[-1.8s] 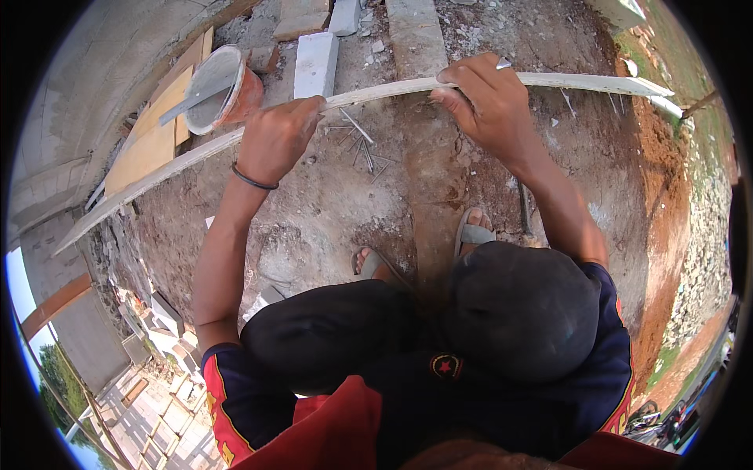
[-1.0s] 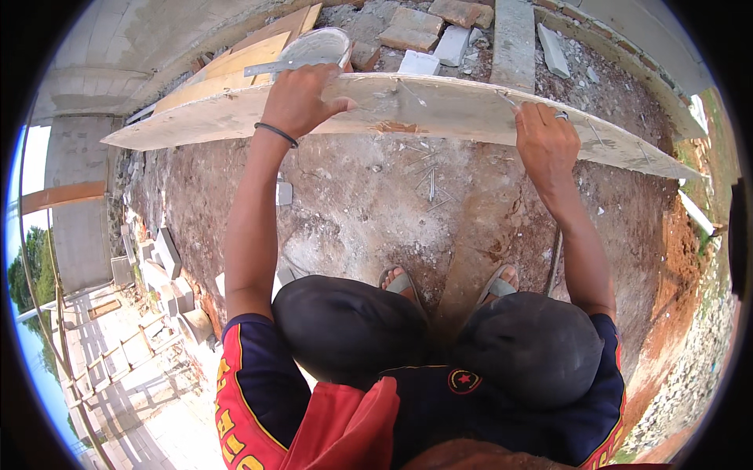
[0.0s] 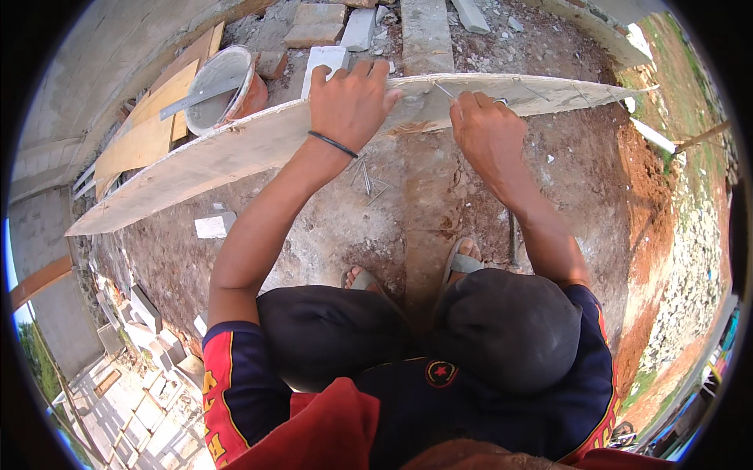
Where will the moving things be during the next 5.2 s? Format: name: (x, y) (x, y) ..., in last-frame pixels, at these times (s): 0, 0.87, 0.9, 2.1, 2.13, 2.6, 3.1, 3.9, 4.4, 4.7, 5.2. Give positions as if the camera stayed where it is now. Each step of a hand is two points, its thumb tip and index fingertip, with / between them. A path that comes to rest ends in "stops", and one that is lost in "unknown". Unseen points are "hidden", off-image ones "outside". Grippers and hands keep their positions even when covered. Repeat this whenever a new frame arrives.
long white plywood board: (406, 105) (407, 107) (407, 109) (405, 102) (406, 100) (406, 116) (399, 130) (415, 179) stops
hooked rebar crowbar: (514, 229) (514, 229) (514, 229) (514, 229) (514, 229) (537, 208) (472, 167) (369, 167) (397, 144) (379, 148) (405, 134)
left hand: (404, 87)/(380, 70) (400, 98)/(377, 90) (399, 97)/(376, 90) (394, 89)/(372, 74) (395, 87)/(371, 72) (375, 64)/(343, 71) (356, 77)/(329, 95) (371, 143)/(357, 153) (374, 162)/(356, 156) stops
right hand: (457, 103)/(470, 113) (438, 113)/(443, 131) (438, 112)/(443, 131) (495, 176)/(516, 176) (499, 187)/(518, 187) (526, 219)/(526, 228) (492, 203)/(487, 203) (450, 206)/(449, 191) (456, 202)/(449, 191) (464, 198)/(457, 193) (474, 193)/(471, 182)

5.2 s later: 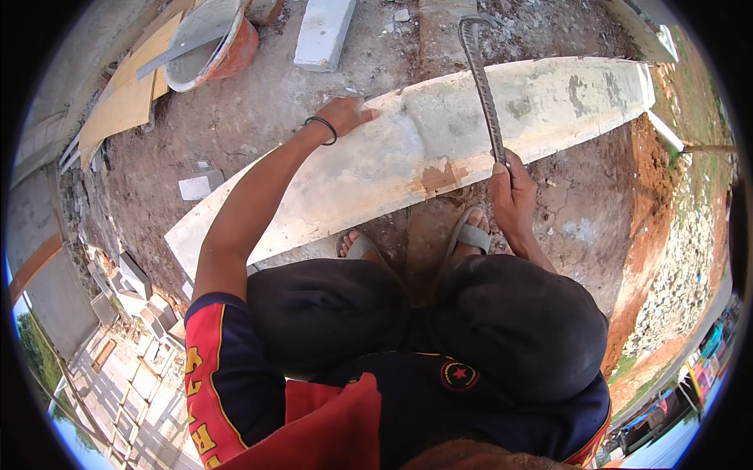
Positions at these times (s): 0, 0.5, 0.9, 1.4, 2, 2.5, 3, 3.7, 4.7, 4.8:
long white plywood board: (421, 143) (423, 142) (421, 143) (421, 142) (412, 145) (359, 162) stops
hooked rebar crowbar: (489, 110) (476, 113) (488, 118) (435, 134) (486, 126) (521, 78) (460, 105) (509, 77) (442, 121) (462, 103)
left hand: (379, 115)/(356, 113) (376, 115)/(355, 112) (374, 115)/(351, 114) (375, 114)/(352, 112) (360, 119)/(337, 116) (312, 139)/(295, 140) stops
right hand: (495, 165)/(490, 152) (488, 171)/(485, 155) (491, 175)/(489, 158) (467, 171)/(465, 161) (491, 173)/(490, 171) (519, 130)/(509, 115) (491, 137)/(483, 140) (507, 133)/(495, 124) (474, 157)/(471, 150) (479, 149)/(475, 138)

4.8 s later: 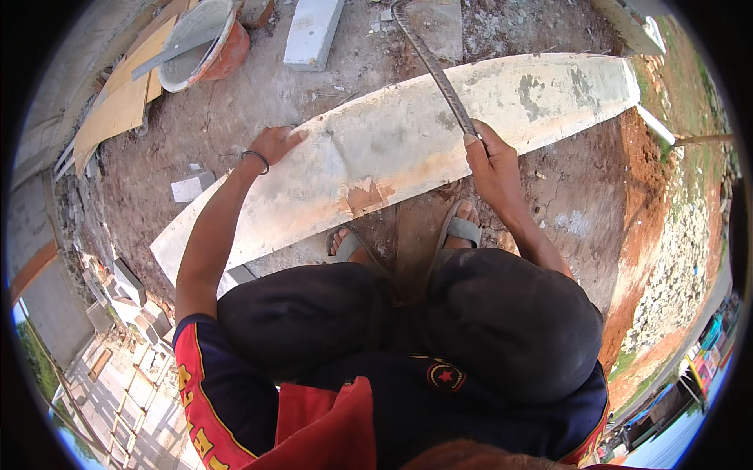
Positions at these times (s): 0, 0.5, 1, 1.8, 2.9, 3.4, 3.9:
long white plywood board: (351, 160) (358, 156) (312, 167) (278, 189) stops
hooked rebar crowbar: (447, 90) (465, 110) (507, 107) (463, 91) (422, 115) (440, 101) (490, 103)
left hand: (305, 133)/(288, 139) (340, 81)/(321, 80) (362, 98)/(329, 105) (308, 122)/(286, 133) (309, 118)/(290, 131) (301, 123)/(285, 137) (304, 117)/(288, 133)
right hand: (466, 136)/(462, 126) (476, 158)/(474, 154) (505, 160)/(499, 153) (474, 150)/(468, 136) (443, 160)/(441, 151) (448, 158)/(453, 146) (458, 163)/(450, 164)

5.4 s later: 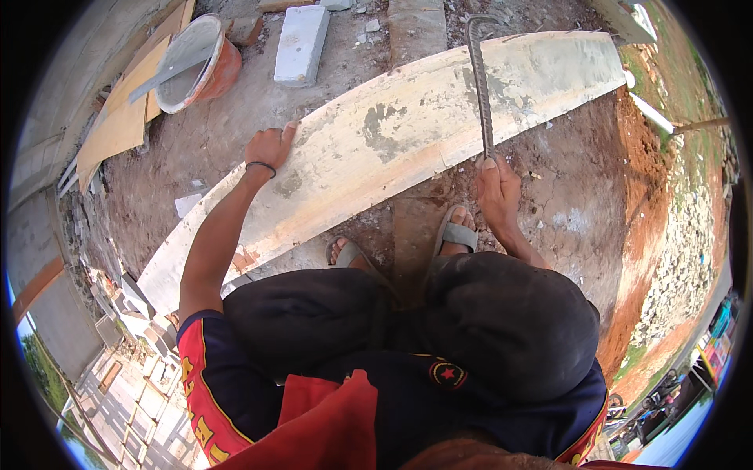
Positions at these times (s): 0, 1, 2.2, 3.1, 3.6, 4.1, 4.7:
hooked rebar crowbar: (484, 100) (418, 113) (401, 131) (422, 111) (423, 98) (425, 102) (431, 128)
left hand: (293, 126)/(278, 143) (284, 139)/(275, 153) (285, 142)/(277, 155) (289, 141)/(280, 154) (284, 150)/(276, 163) (282, 144)/(275, 159) (351, 100)/(339, 108)
right hand: (486, 161)/(477, 170) (448, 150)/(455, 165) (439, 154)/(454, 166) (451, 148)/(454, 170) (452, 136)/(459, 155) (447, 155)/(453, 166) (450, 179)/(457, 191)

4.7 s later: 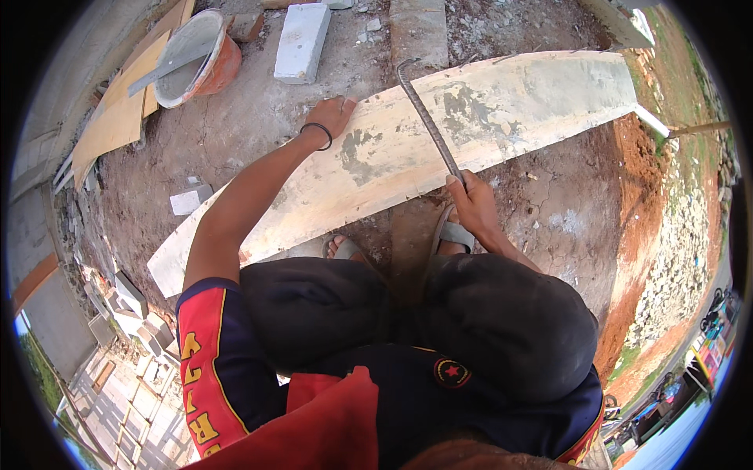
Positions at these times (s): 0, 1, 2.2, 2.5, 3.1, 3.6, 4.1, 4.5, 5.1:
long white plywood board: (232, 228) (216, 257) (217, 260) (217, 258) (219, 258) (218, 256) (219, 256) (211, 265) (209, 271)
hooked rebar crowbar: (432, 128) (469, 69) (477, 61) (407, 120) (445, 84) (460, 98) (417, 114) (488, 96) (476, 98)
left hand: (352, 99)/(339, 107) (274, 150)/(263, 163) (276, 153)/(268, 167) (277, 153)/(270, 167) (274, 156)/(268, 170) (275, 152)/(267, 165) (272, 152)/(266, 165) (263, 161)/(258, 175) (254, 174)/(248, 188)
right hand: (450, 179)/(456, 191) (464, 129)/(458, 139) (469, 127)/(469, 144) (448, 149)/(456, 161) (453, 149)/(459, 161) (445, 166)/(447, 167) (432, 170)/(441, 172) (486, 161)/(486, 172) (468, 170)/(461, 184)

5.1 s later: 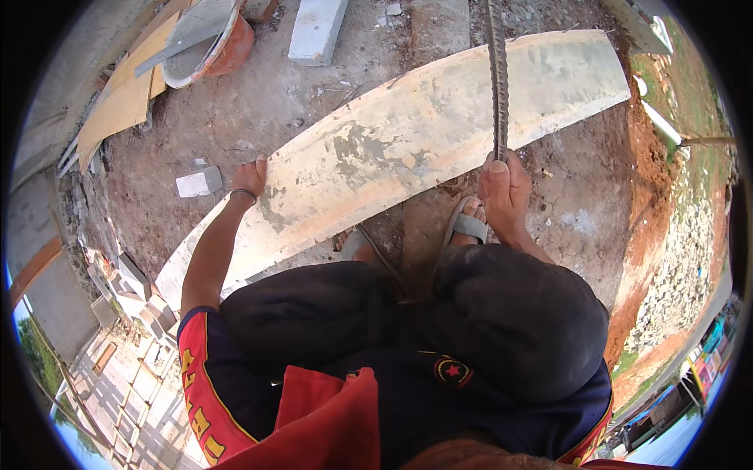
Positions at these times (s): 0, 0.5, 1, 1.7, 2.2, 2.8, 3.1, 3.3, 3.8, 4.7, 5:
long white plywood board: (214, 255) (216, 252) (216, 252) (219, 251) (219, 247) (216, 246) (216, 245) (216, 245) (203, 267) stops
hooked rebar crowbar: (500, 89) (546, 86) (485, 98) (487, 98) (525, 95) (418, 127) (515, 94) (418, 127) (480, 93) (422, 114) (492, 53)
left hand: (263, 157)/(257, 170) (264, 156)/(258, 170) (262, 156)/(255, 171) (321, 114)/(312, 120) (326, 114)/(313, 131) (326, 115)/(314, 131) (323, 113)/(312, 130) (323, 112)/(311, 130) (277, 151)/(268, 164) (278, 152)/(272, 163) (276, 158)/(270, 167)
right hand: (489, 163)/(481, 176) (510, 143)/(501, 161) (473, 161)/(474, 173) (480, 165)/(474, 177) (486, 164)/(477, 173) (451, 169)/(455, 184) (477, 160)/(470, 176) (451, 172)/(455, 185) (494, 148)/(487, 167) (459, 139)/(465, 159) (483, 108)/(482, 131)

